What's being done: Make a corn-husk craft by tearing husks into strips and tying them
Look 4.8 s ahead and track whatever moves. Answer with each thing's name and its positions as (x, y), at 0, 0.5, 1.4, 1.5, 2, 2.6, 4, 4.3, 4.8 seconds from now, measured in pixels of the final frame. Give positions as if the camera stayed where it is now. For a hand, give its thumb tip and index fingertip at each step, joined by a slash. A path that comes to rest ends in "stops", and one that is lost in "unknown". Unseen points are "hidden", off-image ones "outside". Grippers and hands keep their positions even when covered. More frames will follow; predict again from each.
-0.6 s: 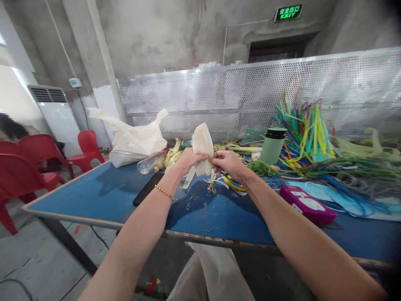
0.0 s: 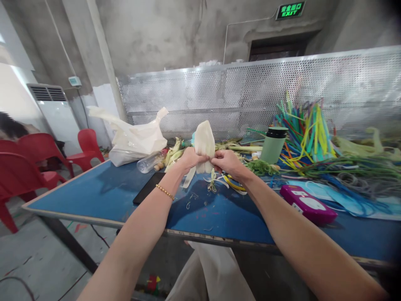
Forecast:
wide pale corn husk: (204, 145) (202, 147) (188, 138) (175, 133) (196, 168) stops
left hand: (211, 160)/(208, 157) (209, 161)/(208, 158) (187, 136)/(187, 141) (171, 134)/(174, 137) (182, 154)/(179, 149) (214, 156)/(209, 155) (218, 166)/(217, 170) (215, 160)/(213, 165) (216, 162)/(212, 166)
right hand: (212, 163)/(213, 164) (209, 161)/(211, 164) (218, 153)/(223, 158) (223, 155)/(226, 160) (212, 151)/(220, 153) (211, 148)/(214, 153) (214, 145)/(218, 148) (211, 148)/(217, 153) (211, 148)/(216, 154)

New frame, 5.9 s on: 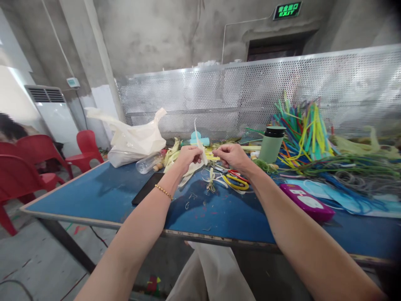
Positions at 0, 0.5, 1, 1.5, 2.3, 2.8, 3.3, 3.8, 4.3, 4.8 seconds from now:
narrow tapered corn husk strip: (200, 148) (196, 147) (201, 146) (203, 144) (207, 143) (208, 142) (203, 143) (204, 143) (206, 141) (213, 141)
left hand: (203, 153)/(202, 156) (199, 152)/(198, 155) (202, 155)/(202, 158) (207, 156)/(205, 156) (210, 156)/(209, 156) (212, 157)/(208, 156) (207, 156)/(204, 152) (209, 156)/(205, 153) (208, 155)/(206, 154) (212, 156)/(211, 154)
right hand: (211, 151)/(219, 158) (222, 160)/(222, 162) (209, 162)/(205, 163) (208, 158)/(205, 161) (205, 158)/(212, 156) (206, 157)/(213, 153) (210, 155)/(208, 156) (210, 157)/(208, 158) (210, 157)/(209, 158) (214, 158)/(213, 159)

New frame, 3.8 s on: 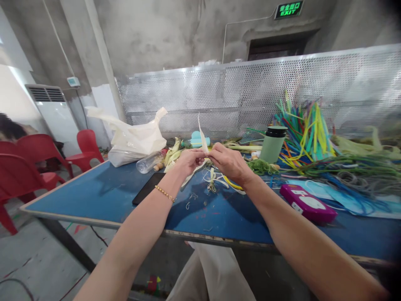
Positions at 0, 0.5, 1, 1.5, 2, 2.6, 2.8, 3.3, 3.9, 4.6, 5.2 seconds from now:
narrow tapered corn husk strip: (204, 143) (207, 140) (214, 141) (214, 140) (208, 138) (213, 138) (214, 138) (217, 139) (211, 138) (217, 139) (220, 140)
left hand: (209, 156)/(206, 153) (209, 155)/(207, 153) (212, 156)/(212, 153) (215, 155)/(212, 151) (209, 153)/(208, 149) (210, 154)/(209, 152) (210, 155)/(209, 151) (215, 154)/(212, 150) (210, 153)/(209, 145) (211, 155)/(212, 148) (215, 154)/(212, 149)

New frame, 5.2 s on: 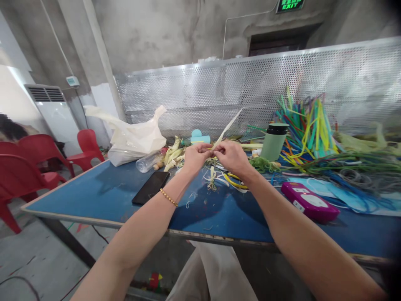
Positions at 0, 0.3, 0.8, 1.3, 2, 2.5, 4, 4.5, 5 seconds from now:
narrow tapered corn husk strip: (220, 138) (220, 139) (209, 138) (212, 136) (215, 138) (217, 138) (212, 137) (213, 137) (208, 138)

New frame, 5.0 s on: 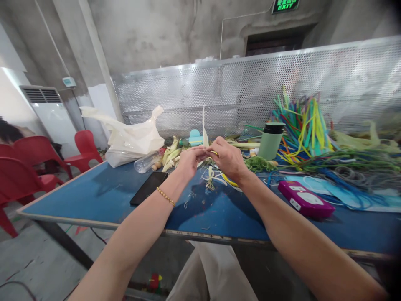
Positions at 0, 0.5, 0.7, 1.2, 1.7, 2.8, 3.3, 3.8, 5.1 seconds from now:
narrow tapered corn husk strip: (206, 138) (206, 139) (206, 139) (211, 139) stops

